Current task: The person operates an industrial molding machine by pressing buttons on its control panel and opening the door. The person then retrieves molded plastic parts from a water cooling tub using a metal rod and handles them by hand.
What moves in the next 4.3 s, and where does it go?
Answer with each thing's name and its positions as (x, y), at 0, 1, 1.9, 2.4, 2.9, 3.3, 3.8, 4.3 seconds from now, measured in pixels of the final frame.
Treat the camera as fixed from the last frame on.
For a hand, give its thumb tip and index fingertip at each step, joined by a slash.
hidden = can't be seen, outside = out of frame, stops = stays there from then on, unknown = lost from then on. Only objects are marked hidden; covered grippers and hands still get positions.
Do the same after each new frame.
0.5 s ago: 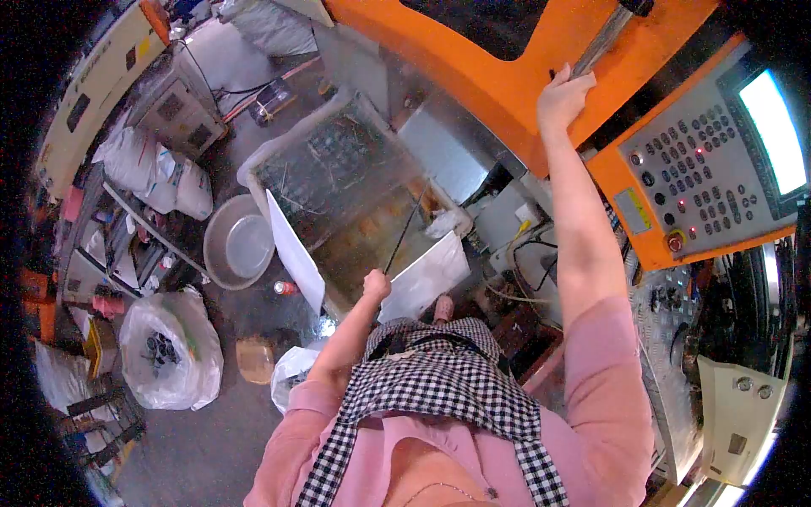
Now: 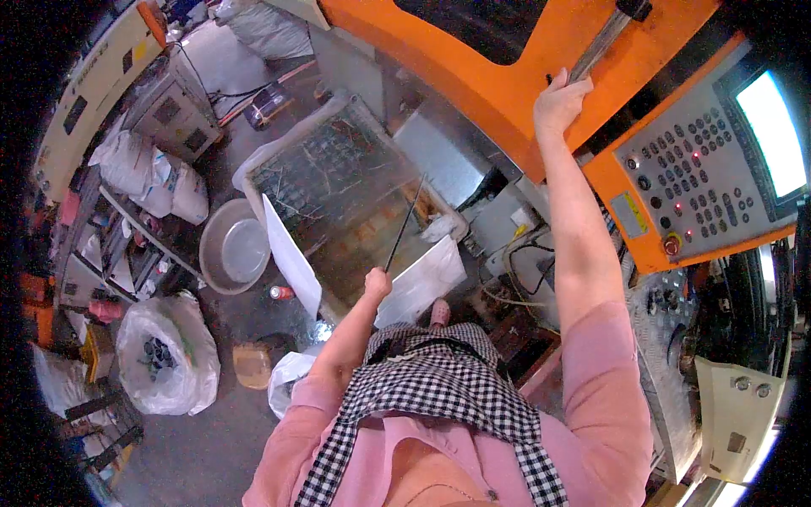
long thin metal rod: (404, 227) (404, 226) (325, 274) stops
blue-gray molded plastic part with handle: hidden hidden (348, 226) (369, 243) (369, 250) (367, 252) (380, 258) (378, 259)
small gray plastic sprue: hidden hidden hidden hidden (362, 269) (363, 253) (374, 255) (372, 253)
left hand: (387, 275)/(385, 275) (390, 269)/(386, 270) (340, 353)/(339, 354) (356, 350)/(355, 352) (360, 321)/(348, 319) (376, 257)/(364, 246) (383, 261)/(376, 250) (384, 265)/(376, 254)
right hand: (560, 71)/(583, 77) (565, 73)/(589, 80) (422, 193)/(424, 178) (384, 253)/(380, 248) (375, 251)/(375, 249) (378, 249)/(376, 248) (381, 256)/(389, 251) (377, 251)/(382, 249)

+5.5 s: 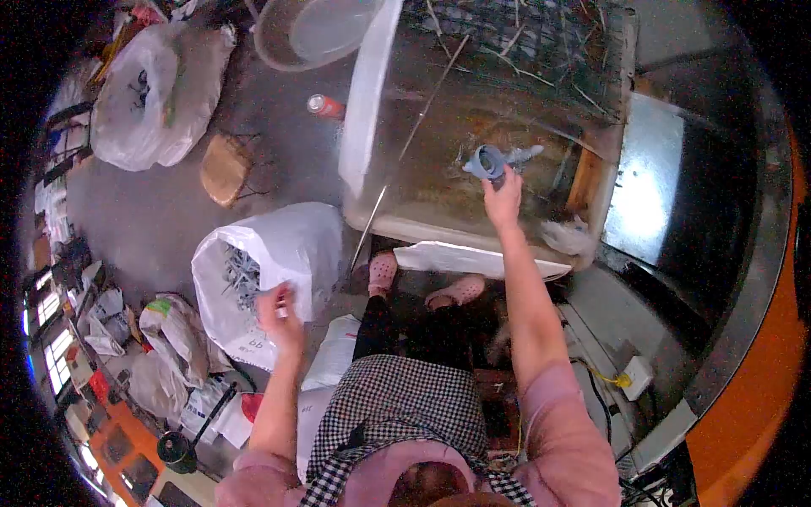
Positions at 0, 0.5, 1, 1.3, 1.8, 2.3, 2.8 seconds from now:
long thin metal rod: (404, 152) (404, 153) (416, 147) (472, 205) (535, 289) (527, 293) (525, 257)
left hand: (290, 293)/(287, 283) (355, 284)/(345, 265) (381, 271)/(376, 265) (427, 363)/(419, 343) (390, 397)/(383, 383) (395, 407)/(389, 395) (399, 400)/(393, 391)
right hand: (483, 183)/(506, 168) (404, 271)/(411, 259) (407, 283)/(414, 273) (428, 323)/(427, 315) (533, 426)/(543, 410) (527, 421)/(537, 406) (532, 369)/(539, 356)

